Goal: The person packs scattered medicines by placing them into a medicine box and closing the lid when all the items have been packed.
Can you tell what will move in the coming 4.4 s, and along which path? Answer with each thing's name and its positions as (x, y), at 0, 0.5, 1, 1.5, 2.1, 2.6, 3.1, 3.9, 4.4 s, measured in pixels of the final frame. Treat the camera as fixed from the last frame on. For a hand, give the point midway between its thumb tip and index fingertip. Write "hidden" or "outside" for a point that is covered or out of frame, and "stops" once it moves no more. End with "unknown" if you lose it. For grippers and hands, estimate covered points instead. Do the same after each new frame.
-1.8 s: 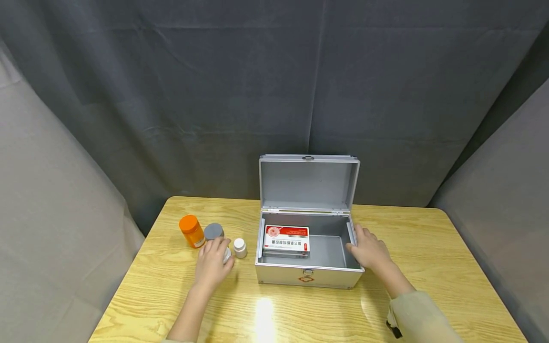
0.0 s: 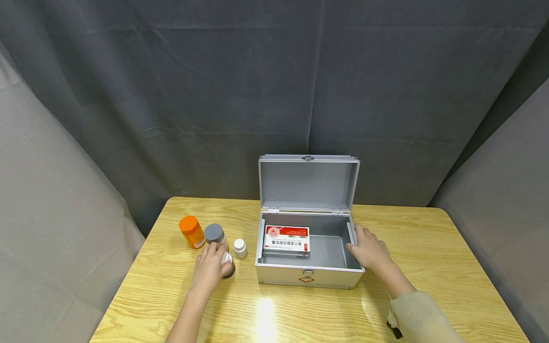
dark medicine bottle with white cap: (226, 264) (228, 261) (231, 253) (235, 242) (249, 232) (269, 232) (280, 238) (280, 249) (279, 253)
left hand: (239, 251) (241, 249) (241, 242) (242, 233) (258, 222) (278, 222) (292, 227) (293, 240) (292, 245)

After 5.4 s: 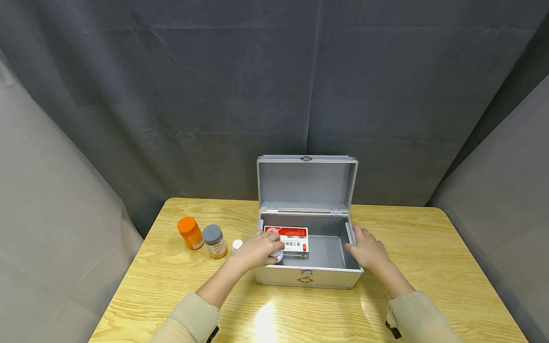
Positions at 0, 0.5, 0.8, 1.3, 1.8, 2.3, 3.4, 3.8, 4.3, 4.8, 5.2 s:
left hand: (288, 252) (287, 254) (287, 255) (288, 255) (289, 256) (294, 247) (264, 225) (260, 230) (258, 236) (256, 241) (254, 244)

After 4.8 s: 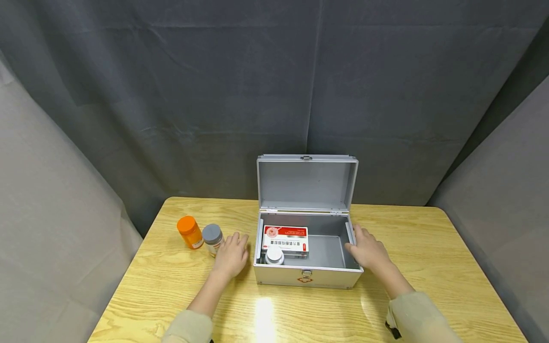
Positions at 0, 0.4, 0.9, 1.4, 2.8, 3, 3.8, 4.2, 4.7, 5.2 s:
small white medicine bottle: hidden (237, 244) (237, 244) (236, 243) (252, 227) (256, 227) (285, 235) (292, 243) (297, 252) (298, 258)
left hand: (256, 240) (254, 243) (252, 243) (251, 241) (261, 222) (265, 222) (296, 228) (301, 237) (309, 244) (312, 251)

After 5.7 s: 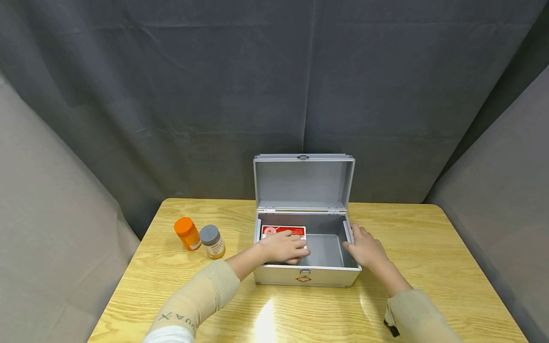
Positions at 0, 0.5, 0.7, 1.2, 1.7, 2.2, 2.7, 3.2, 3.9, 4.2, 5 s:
left hand: (310, 254) (311, 257) (311, 258) (309, 257) (308, 257) (308, 257) (309, 252) (304, 239) (289, 227) (276, 225) (237, 220)

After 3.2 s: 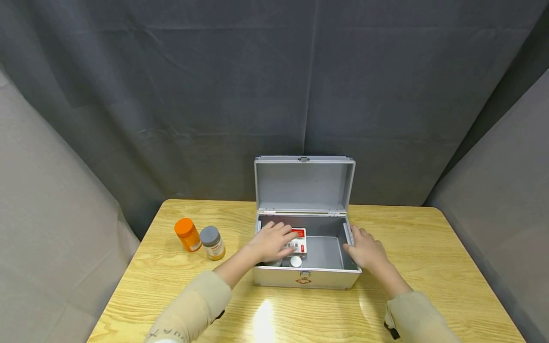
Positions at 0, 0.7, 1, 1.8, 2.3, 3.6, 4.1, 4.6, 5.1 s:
medicine bottle with gray cap: (212, 243) (212, 243) (212, 243) (212, 243) (212, 243) (214, 240) (214, 240) (218, 237) (224, 230)
left hand: (304, 240) (289, 229) (276, 227) (237, 221) (229, 223) (225, 228) (225, 228) (229, 225) (235, 218)

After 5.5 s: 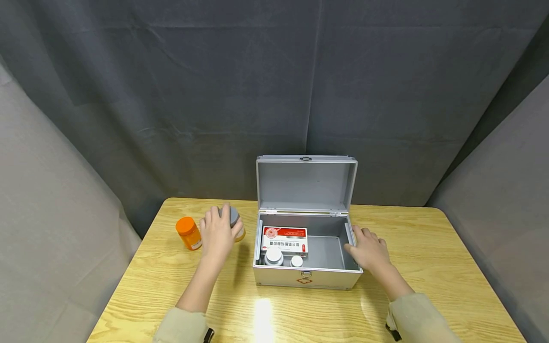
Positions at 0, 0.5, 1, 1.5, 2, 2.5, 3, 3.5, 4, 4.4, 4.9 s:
medicine bottle with gray cap: (233, 222) (246, 215) (269, 216) (291, 221) (308, 226) (316, 230) (323, 232) (326, 236) stops
left hand: (244, 210) (258, 202) (281, 204) (304, 209) (322, 215) (331, 219) (339, 222) (342, 226) stops

